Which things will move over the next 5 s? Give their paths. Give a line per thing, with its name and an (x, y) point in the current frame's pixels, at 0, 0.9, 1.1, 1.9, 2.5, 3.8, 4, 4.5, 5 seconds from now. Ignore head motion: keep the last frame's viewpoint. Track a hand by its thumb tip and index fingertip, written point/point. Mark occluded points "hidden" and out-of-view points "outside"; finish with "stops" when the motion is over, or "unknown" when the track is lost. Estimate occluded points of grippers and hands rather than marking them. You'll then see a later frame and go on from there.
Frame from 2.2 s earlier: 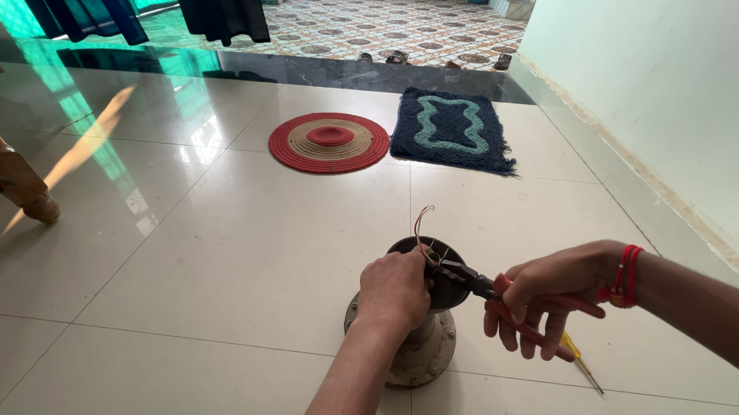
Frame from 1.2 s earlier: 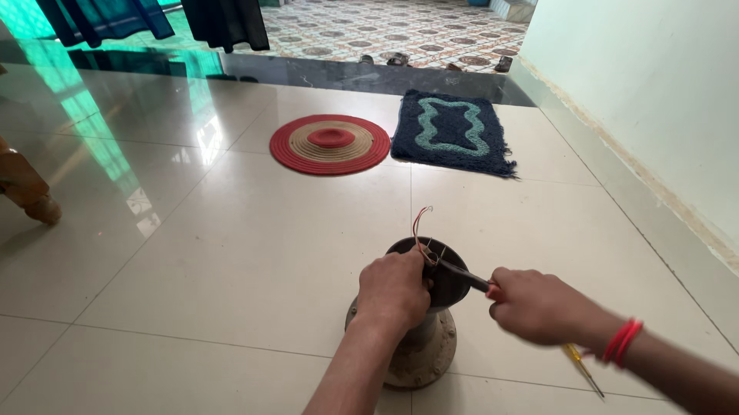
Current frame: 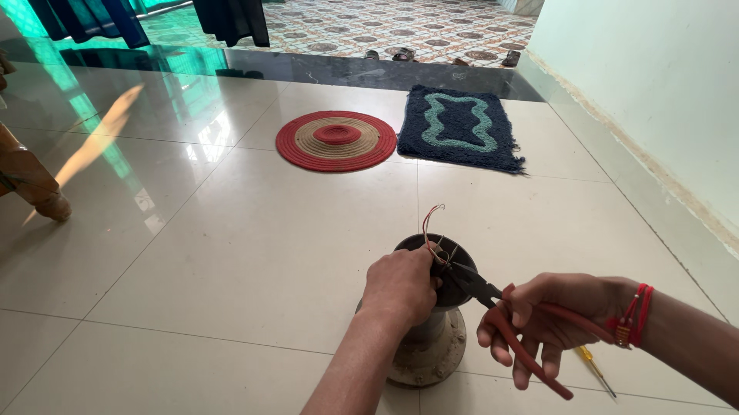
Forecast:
red-handled pliers: (499, 302) (493, 286) (495, 274) (472, 302) (483, 342) stops
left hand: (430, 283)/(422, 276) (424, 278)/(423, 260) (424, 280)/(428, 255) (430, 282)/(426, 257) (428, 280)/(428, 255) (420, 280)/(415, 265) stops
right hand: (518, 313)/(486, 343) (500, 304)/(518, 315) (503, 281)/(527, 278) (471, 317)/(480, 311) (483, 271)/(478, 273) (446, 267)/(444, 267) (443, 269)/(442, 266) stops

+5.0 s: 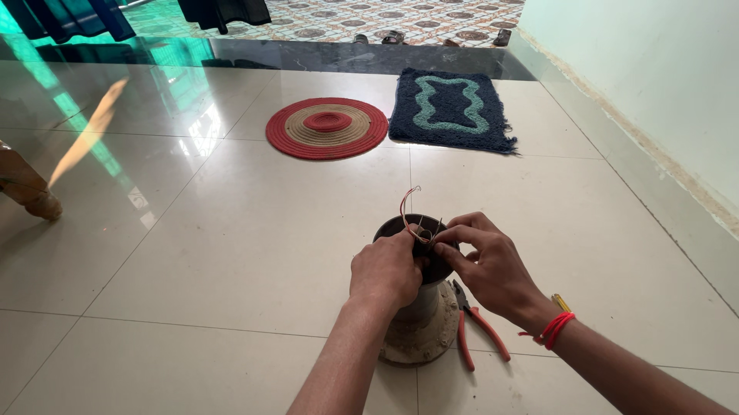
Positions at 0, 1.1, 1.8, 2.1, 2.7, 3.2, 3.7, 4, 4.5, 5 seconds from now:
left hand: (417, 263)/(410, 249) (417, 266)/(412, 257) (417, 265)/(413, 252) (419, 264)/(412, 261) (415, 268)/(408, 262) (409, 250)/(408, 250) (405, 245)/(405, 238) (405, 245)/(398, 245) (401, 242)/(393, 240) (408, 243)/(401, 238)
right hand: (439, 249)/(435, 243) (458, 258)/(442, 244) (456, 261)/(442, 248) (456, 260)/(444, 244) (442, 260)/(436, 246) (437, 252)/(430, 239) (430, 257)/(429, 238) (433, 250)/(431, 242) (440, 243)/(444, 248) (440, 244)/(447, 251)

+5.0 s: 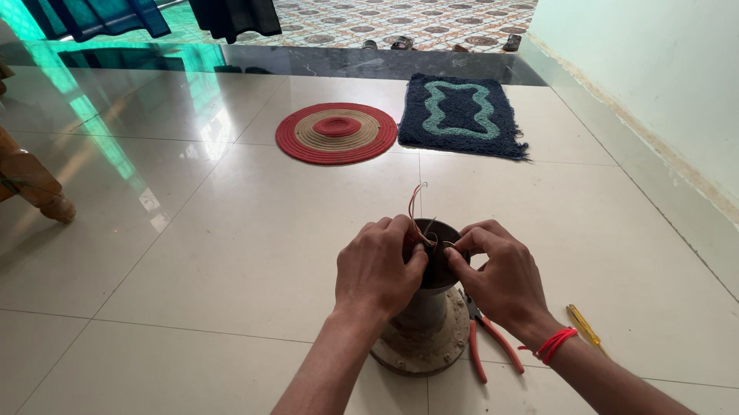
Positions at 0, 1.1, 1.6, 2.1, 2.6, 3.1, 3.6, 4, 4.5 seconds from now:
dark gray fan canopy cup: (433, 254) (433, 254) (433, 254) (433, 254) (421, 237) (426, 224) (424, 223) (438, 233) (443, 230)
small metal plate with hole: hidden (395, 218) (344, 228) (369, 273) (360, 279) (351, 287) stops
small metal plate with hole: hidden hidden (446, 233) (481, 237) hidden hidden hidden hidden hidden
left hand: (418, 249)/(411, 245) (390, 231)/(383, 213) (341, 235)/(337, 230) (358, 265)/(357, 262) (412, 262)/(371, 220) (426, 273)/(392, 235) (430, 265)/(416, 252) (423, 277)/(414, 258) (429, 278)/(420, 249)
right hand: (451, 251)/(458, 258) (449, 253)/(458, 261) (448, 238)/(448, 240) (497, 228)/(488, 227) (440, 260)/(450, 230) (447, 247)/(459, 235) (437, 260)/(454, 230) (419, 281)/(443, 211) (424, 271)/(459, 200)

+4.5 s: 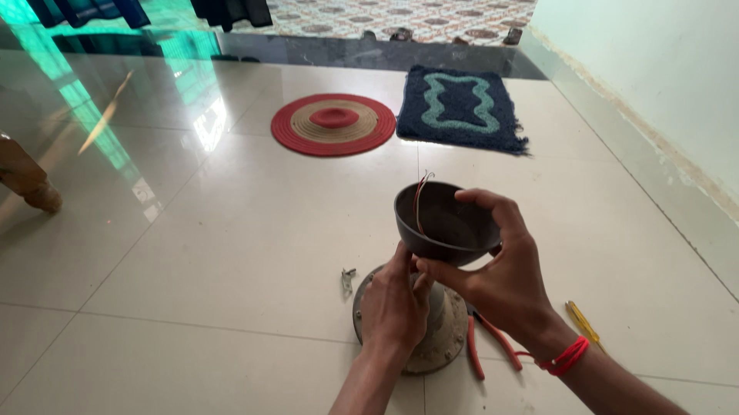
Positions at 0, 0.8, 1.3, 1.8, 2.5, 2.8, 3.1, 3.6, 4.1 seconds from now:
dark gray fan canopy cup: (446, 224) (453, 217) (431, 222) (425, 227) (434, 231) (432, 229) (433, 225) (434, 224) (513, 144)
left hand: (426, 273)/(418, 243) (424, 271)/(418, 232) (422, 284)/(418, 265) (417, 276)/(415, 291) (429, 277)/(417, 290) (428, 278)/(417, 285) (431, 279)/(420, 280) (437, 279)/(420, 284) (429, 266)/(411, 261)
right hand: (422, 266)/(459, 194) (425, 259)/(466, 190) (425, 278)/(449, 244) (429, 275)/(450, 270) (436, 292)/(435, 278) (437, 288)/(449, 277) (446, 284)/(462, 271) (456, 275)/(468, 260) (495, 182)/(504, 148)

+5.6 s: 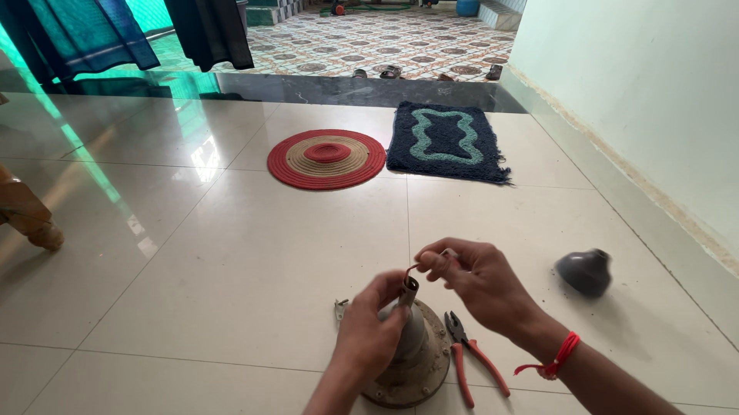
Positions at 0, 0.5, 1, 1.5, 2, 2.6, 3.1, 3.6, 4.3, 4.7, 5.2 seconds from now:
dark gray fan canopy cup: (411, 339) (411, 339) (411, 339) (411, 339) (404, 316) (405, 308) (413, 283) (428, 238) (438, 286) stops
left hand: (407, 300)/(410, 273) (409, 296)/(407, 282) (403, 329)/(387, 296) (409, 321)/(397, 300) (411, 307)/(396, 278) (423, 306)/(388, 282) (437, 275)/(406, 235) (421, 257)/(376, 231) (411, 288)/(407, 268) (410, 285)/(404, 275) (422, 280)/(410, 276)
right hand: (427, 258)/(416, 264) (412, 284)/(409, 258) (392, 299)/(387, 286) (394, 304)/(392, 286) (398, 359)/(402, 285) (386, 346)/(409, 292) (403, 303)/(426, 234) (410, 272)/(440, 204) (442, 300)/(428, 265) (437, 279)/(417, 273) (435, 280)/(420, 272)

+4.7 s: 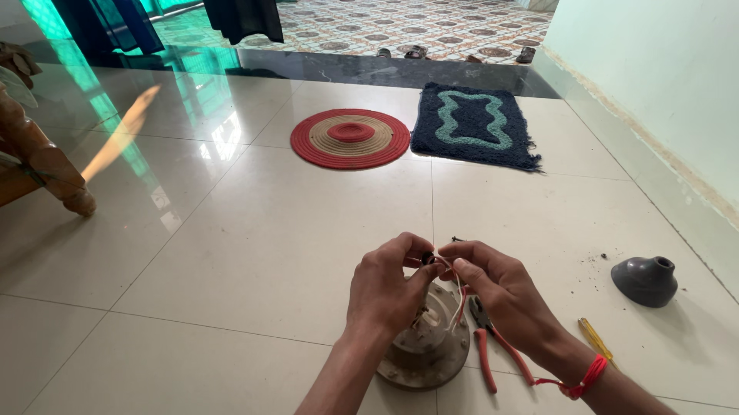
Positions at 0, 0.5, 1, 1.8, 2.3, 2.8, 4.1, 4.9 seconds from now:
red-handled pliers: (487, 332) (487, 332) (487, 332) (491, 332) (477, 334) (454, 347) (444, 351) (447, 348)
left hand: (435, 268)/(428, 258) (447, 264)/(434, 259) (434, 260)/(431, 247) (450, 266)/(440, 254) (436, 274)/(423, 273) (434, 272)/(423, 270) (419, 269)/(406, 265) (417, 273)/(408, 265)
right hand: (462, 264)/(441, 257) (460, 265)/(444, 257) (467, 298)/(458, 300) (490, 376)/(514, 339) (492, 352)/(478, 356) (489, 399)/(453, 357) (477, 388)/(442, 341) (462, 372)/(441, 357)

